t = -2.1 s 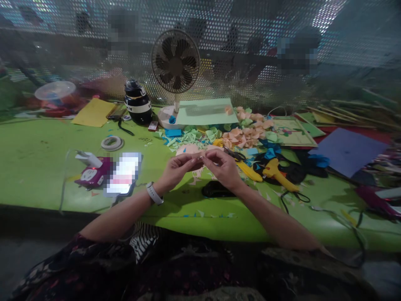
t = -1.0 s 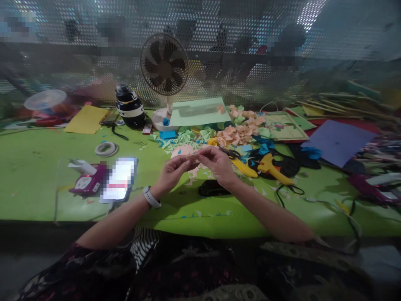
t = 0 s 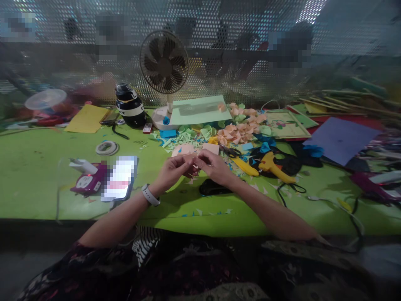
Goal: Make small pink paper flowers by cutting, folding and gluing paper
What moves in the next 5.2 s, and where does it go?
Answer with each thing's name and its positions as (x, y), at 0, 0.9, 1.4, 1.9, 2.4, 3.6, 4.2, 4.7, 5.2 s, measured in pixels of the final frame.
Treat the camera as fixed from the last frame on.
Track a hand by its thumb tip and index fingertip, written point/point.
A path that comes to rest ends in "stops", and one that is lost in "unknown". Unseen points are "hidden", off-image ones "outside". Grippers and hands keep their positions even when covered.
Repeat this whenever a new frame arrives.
black-handled scissors: (230, 151) (230, 151) (230, 151) (228, 151) (227, 151) (206, 161) (203, 164) stops
small pink paper piece: (193, 159) (194, 158) (195, 157) (187, 154) (185, 154) stops
left hand: (195, 161)/(194, 165) (197, 162)/(191, 167) (193, 159)/(190, 164) (190, 154)/(186, 158) (189, 152)/(185, 157) (184, 149)/(183, 152) stops
right hand: (192, 159)/(197, 164) (195, 156)/(201, 161) (194, 159)/(200, 162) (216, 152)/(219, 155) (234, 155)/(236, 157) (201, 170)/(209, 163) (196, 173)/(203, 168) stops

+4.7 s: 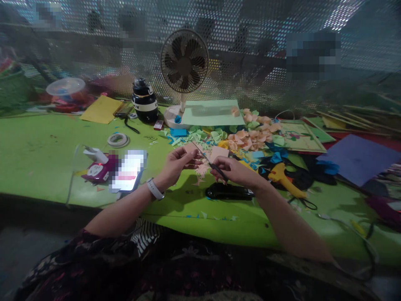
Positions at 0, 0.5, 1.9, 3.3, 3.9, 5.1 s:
black-handled scissors: (214, 166) (215, 166) (216, 166) (217, 166) (218, 166) (242, 153)
right hand: (206, 175)/(213, 171) (206, 173)/(215, 171) (205, 171)/(217, 170) (205, 170)/(218, 171) (207, 171)/(220, 170) (239, 153)/(243, 157)

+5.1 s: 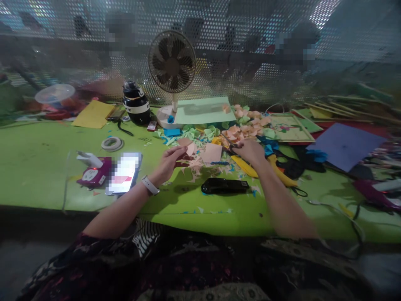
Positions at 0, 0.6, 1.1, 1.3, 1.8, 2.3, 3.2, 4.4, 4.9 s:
small pink paper piece: (190, 150) (190, 151) (195, 159) (189, 165) (200, 168) stops
left hand: (188, 148)/(188, 151) (188, 149)/(188, 151) (195, 162)/(191, 165) (189, 170)/(184, 171) (186, 166)/(173, 174) (185, 149)/(183, 153) (190, 148)/(186, 153) (194, 153)/(196, 153) (193, 152)/(194, 152)
right hand: (232, 149)/(237, 152) (220, 144)/(222, 149) (200, 164)/(208, 171) (198, 158)/(202, 162) (195, 151)/(193, 146) (200, 140)/(202, 138) (197, 156)/(191, 155) (196, 151)/(201, 148) (196, 150)/(201, 151)

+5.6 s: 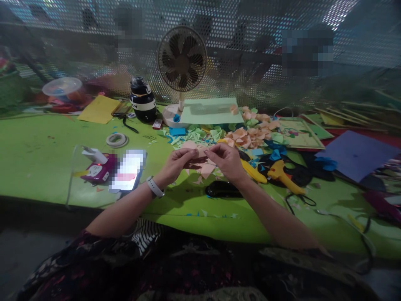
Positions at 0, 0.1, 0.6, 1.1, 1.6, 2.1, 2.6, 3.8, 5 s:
left hand: (198, 151)/(198, 155) (198, 150)/(198, 156) (203, 158)/(201, 163) (203, 159)/(198, 165) (202, 162)/(198, 167) (198, 151)/(196, 154) (200, 157)/(194, 162) (203, 161)/(206, 165) (203, 161)/(203, 167)
right hand: (203, 152)/(209, 155) (203, 152)/(209, 156) (202, 155)/(209, 161) (203, 161)/(210, 165) (208, 159)/(215, 163) (203, 154)/(206, 161) (204, 163)/(199, 163) (202, 158)/(207, 160) (202, 156)/(209, 165)

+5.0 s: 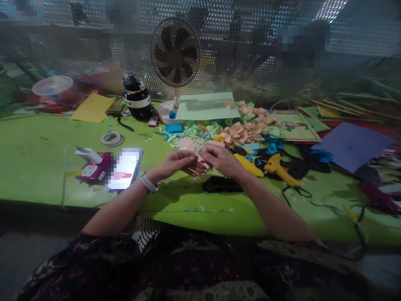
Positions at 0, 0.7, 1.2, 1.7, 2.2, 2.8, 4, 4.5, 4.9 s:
black-handled scissors: (238, 150) (238, 150) (239, 149) (239, 149) (246, 150) (214, 153) (207, 158) stops
small pink paper piece: (199, 157) (198, 158) (196, 156) (194, 152) (193, 151) (188, 142) (190, 146) stops
left hand: (199, 158)/(199, 164) (200, 159)/(196, 162) (197, 153)/(194, 158) (196, 150)/(195, 154) (194, 147)/(193, 151) (187, 140)/(187, 145) (190, 143)/(190, 148) stops
right hand: (197, 152)/(205, 161) (200, 155)/(205, 163) (220, 137)/(221, 146) (239, 151)/(244, 155) (247, 152)/(250, 155) (208, 161)/(215, 156) (198, 167)/(207, 163) stops

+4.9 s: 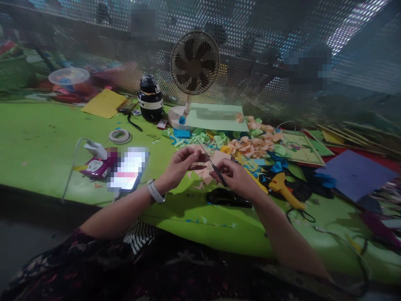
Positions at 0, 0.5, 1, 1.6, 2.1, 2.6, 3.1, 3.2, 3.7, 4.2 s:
black-handled scissors: (216, 169) (215, 170) (215, 170) (216, 170) (216, 170) (216, 170) (224, 163) (228, 160) (238, 157) (239, 159)
small pink paper piece: (202, 156) (201, 155) (201, 154) (201, 154) (200, 153) (200, 153) (198, 149) (197, 148) (197, 152) (198, 153)
left hand: (201, 151)/(199, 156) (201, 152)/(200, 157) (201, 151)/(199, 156) (201, 152)/(199, 156) (200, 150)/(198, 155) (201, 150)/(197, 155) (198, 151)/(197, 149) stops
right hand: (206, 175)/(217, 174) (206, 176)/(216, 175) (206, 175)/(218, 177) (206, 174)/(217, 176) (206, 174)/(218, 177) (207, 174)/(219, 178) (216, 167)/(224, 167) (219, 166)/(228, 165) (237, 160)/(241, 160) (241, 163)/(244, 164)

